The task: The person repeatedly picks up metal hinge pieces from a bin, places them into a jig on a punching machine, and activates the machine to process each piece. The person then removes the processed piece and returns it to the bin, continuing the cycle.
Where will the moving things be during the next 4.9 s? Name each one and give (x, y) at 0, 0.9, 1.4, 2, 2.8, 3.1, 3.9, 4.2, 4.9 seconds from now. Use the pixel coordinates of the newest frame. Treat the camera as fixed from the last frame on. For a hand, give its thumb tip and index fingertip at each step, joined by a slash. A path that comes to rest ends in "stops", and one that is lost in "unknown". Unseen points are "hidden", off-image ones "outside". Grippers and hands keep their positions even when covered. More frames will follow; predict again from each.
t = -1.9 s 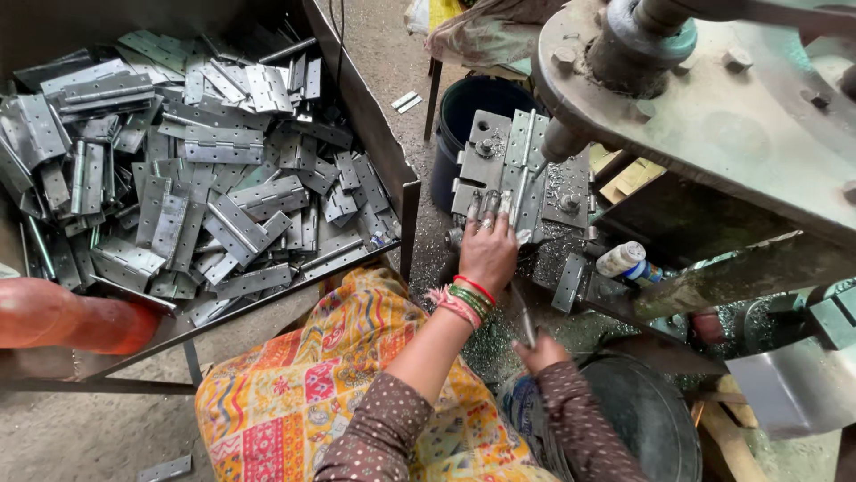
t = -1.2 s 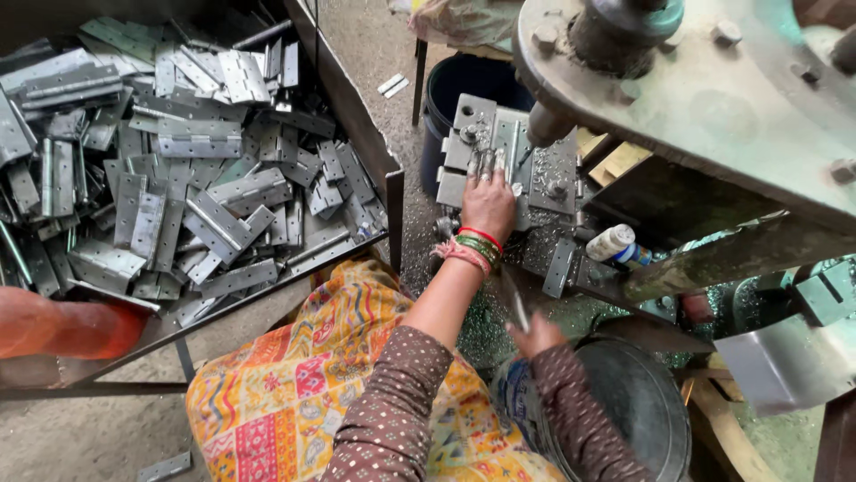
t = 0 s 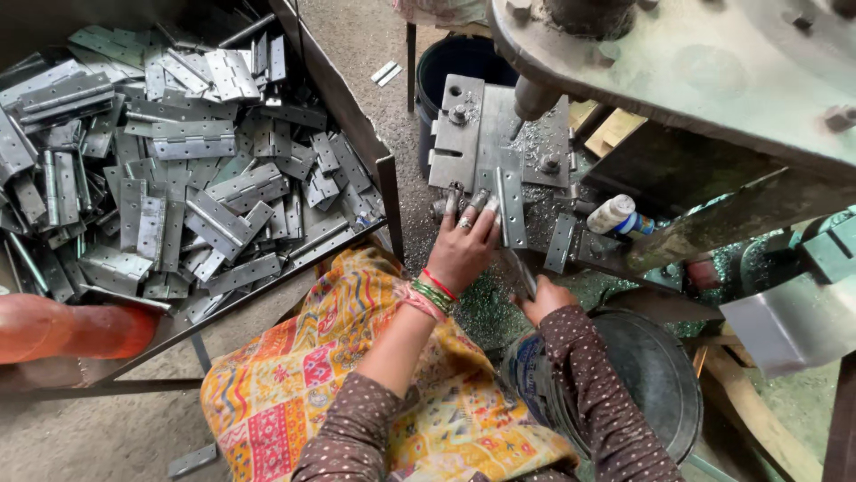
metal lever handle: (523, 277) (528, 279) (510, 291) (511, 292) (518, 290) (528, 277) (560, 265) (567, 268) (526, 271)
steel hinge: (508, 208) (503, 171) (496, 160) (499, 145) (502, 125) (502, 118) (501, 107) stops
steel hinge: (217, 224) (217, 224) (217, 224) (217, 224) (217, 224) (217, 224) (217, 224) (212, 211) (495, 179)
left hand: (497, 233)/(496, 216) (508, 206)/(495, 189) (487, 192)/(483, 170) (492, 185)/(488, 178) (494, 167)/(492, 161) (492, 158)/(490, 158) (309, 220)/(285, 201) (253, 227)/(237, 199) (503, 224)/(505, 205)
right hand: (510, 298)/(538, 295) (515, 299)/(541, 294) (500, 305)/(524, 290) (503, 312)/(522, 301) (511, 309)/(533, 305) (519, 303)/(543, 300) (547, 287)/(574, 280) (557, 289)/(583, 282) (516, 294)/(542, 290)

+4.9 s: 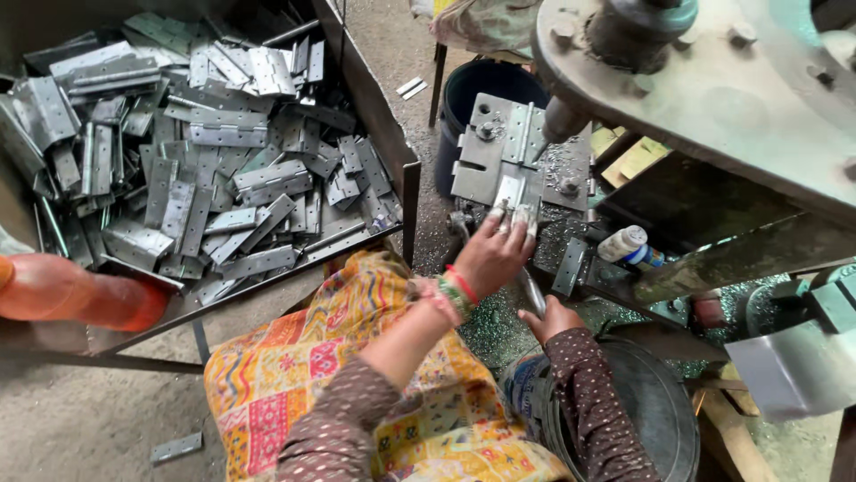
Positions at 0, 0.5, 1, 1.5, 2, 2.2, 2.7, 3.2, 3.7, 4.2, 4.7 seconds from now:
metal lever handle: (532, 292) (524, 307) (530, 307) (527, 306) (523, 312) (515, 315) (530, 299) stops
steel hinge: (516, 195) (520, 182) (522, 167) (524, 150) (527, 133) (527, 133) (530, 228) (506, 177) (521, 185) (519, 167) (521, 166)
left hand: (517, 241)/(521, 223) (510, 214)/(506, 205) (516, 204)/(511, 194) (520, 187)/(515, 181) (514, 170)/(509, 164) (516, 172)/(509, 168) (510, 248)/(514, 234) (512, 199)/(507, 178) (517, 214)/(509, 199) (511, 196)/(507, 183) (514, 202)/(509, 192)
right hand: (520, 313)/(547, 312) (514, 323)/(534, 319) (516, 326)/(539, 325) (515, 326)/(539, 326) (511, 327)/(533, 330) (504, 326)/(523, 325) (515, 320)/(543, 318) (517, 319)/(544, 318) (513, 325)/(538, 323) stops

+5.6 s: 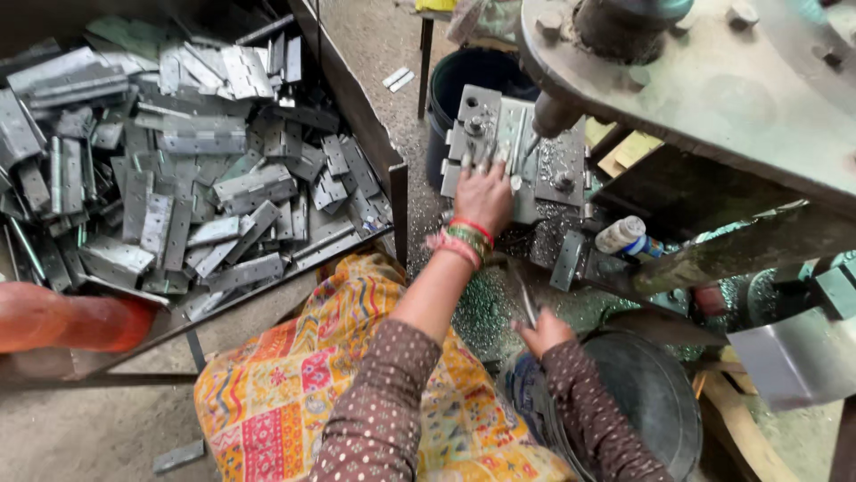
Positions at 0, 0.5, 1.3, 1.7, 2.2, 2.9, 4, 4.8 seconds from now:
metal lever handle: (526, 303) (522, 306) (568, 283) (570, 278) (540, 287) (531, 292) (528, 294) (514, 307)
steel hinge: (516, 145) (518, 125) (518, 120) (518, 120) (518, 120) (518, 120) (518, 120) hidden
steel hinge: hidden hidden hidden (215, 243) (389, 178) (512, 180) (513, 169) (512, 159)
left hand: (503, 183)/(502, 176) (503, 169)/(502, 161) (234, 249)/(209, 232) (223, 233)/(225, 223) (360, 180)/(341, 164) (521, 211)/(505, 192) (504, 201)/(499, 187) (508, 194)/(499, 182)
right hand: (511, 320)/(535, 318) (510, 324)/(527, 316) (555, 306)/(580, 307) (556, 300)/(581, 300) (530, 309)/(552, 303) (517, 314)/(545, 310) (514, 317)/(540, 313) (502, 318)/(522, 309)

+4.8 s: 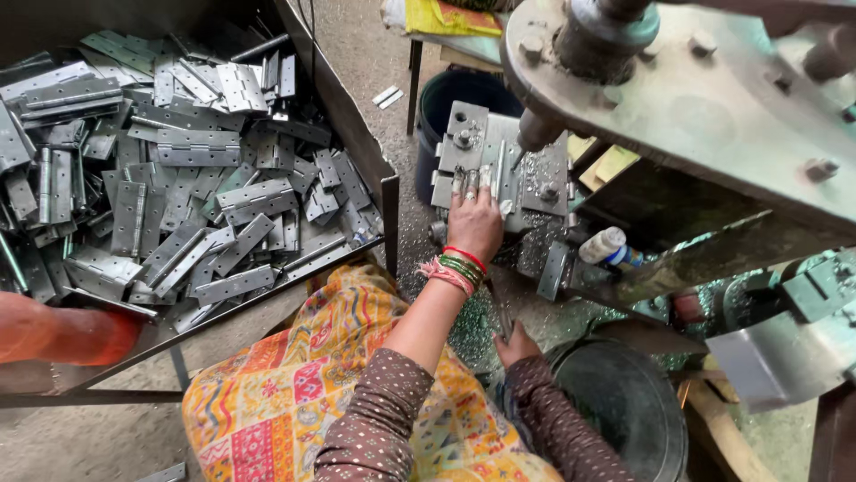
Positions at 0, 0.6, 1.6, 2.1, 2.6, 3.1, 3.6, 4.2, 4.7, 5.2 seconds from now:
metal lever handle: (502, 319) (510, 317) (514, 307) (512, 302) (510, 301) (513, 301) (507, 313) (514, 306) (514, 309) (525, 305)
steel hinge: (499, 174) (503, 157) (502, 149) (518, 229) (473, 182) (499, 191) (498, 191) (502, 165) (502, 146) (503, 138)
left hand: (495, 207)/(486, 196) (492, 200)/(488, 194) (491, 199)/(482, 198) (496, 244)/(497, 232) (477, 209)/(469, 186) (508, 218)/(491, 199) (488, 224)/(484, 209) (497, 202)/(490, 194) (491, 192)/(488, 185) (445, 226)/(444, 204)
right hand: (491, 329)/(510, 320) (496, 329)/(517, 327) (501, 328)/(528, 326) (500, 326)/(526, 323) (499, 321)/(525, 320) (502, 322)/(529, 322) (497, 331)/(516, 330) (503, 330)/(526, 328) (500, 329)/(524, 325) (510, 328)/(536, 332)

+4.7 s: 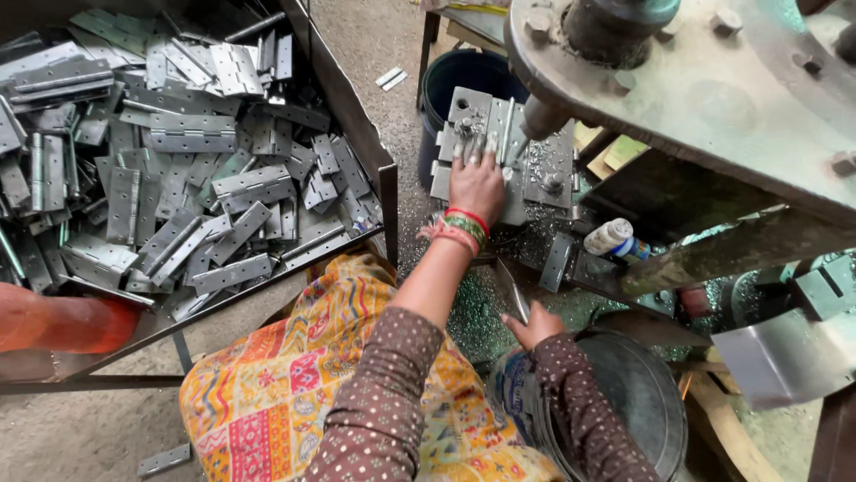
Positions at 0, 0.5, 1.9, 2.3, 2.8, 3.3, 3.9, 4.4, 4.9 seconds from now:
metal lever handle: (516, 299) (528, 294) (534, 296) (518, 295) (516, 290) (517, 294) (509, 306) (512, 303) (518, 296)
steel hinge: (241, 232) (241, 232) (317, 196) (479, 179) (475, 191) (501, 182) (502, 178) (503, 178) (503, 160)
left hand: (495, 179)/(492, 172) (446, 214)/(445, 191) (315, 214)/(313, 190) (461, 189)/(470, 166) (474, 226)/(458, 185) (508, 209)/(493, 195) (509, 207)/(497, 187) (508, 213)/(495, 196) (498, 197)/(493, 184)
right hand: (502, 318)/(526, 314) (513, 317)/(538, 321) (521, 316)/(542, 311) (504, 314)/(529, 312) (501, 311)/(529, 310) (505, 317)/(528, 314) stops

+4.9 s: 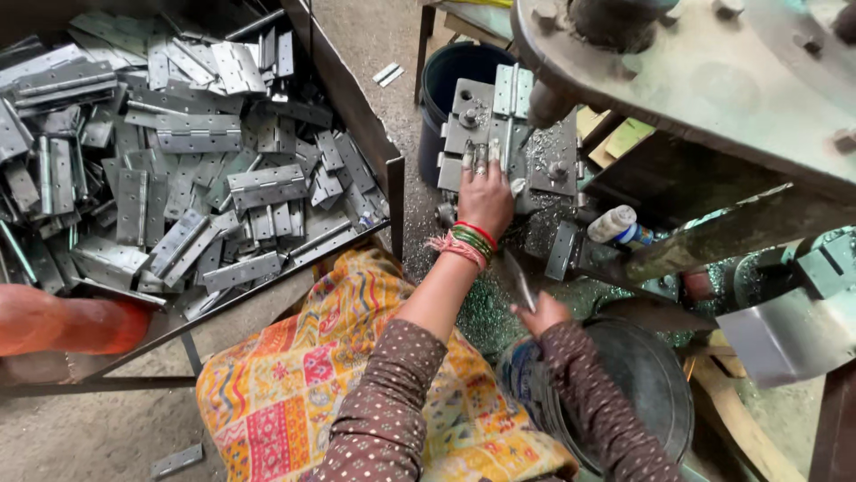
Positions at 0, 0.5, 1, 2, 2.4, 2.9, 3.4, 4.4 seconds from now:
steel hinge: (507, 150) (510, 136) (508, 120) (507, 126) (516, 213) (474, 166) (504, 172) (507, 144)
left hand: (502, 188)/(496, 175) (509, 179)/(500, 170) (498, 160)/(496, 154) (494, 176)/(490, 172) (503, 234)/(503, 219) (486, 190)/(478, 173) (506, 206)/(494, 188) (499, 185)/(496, 176)

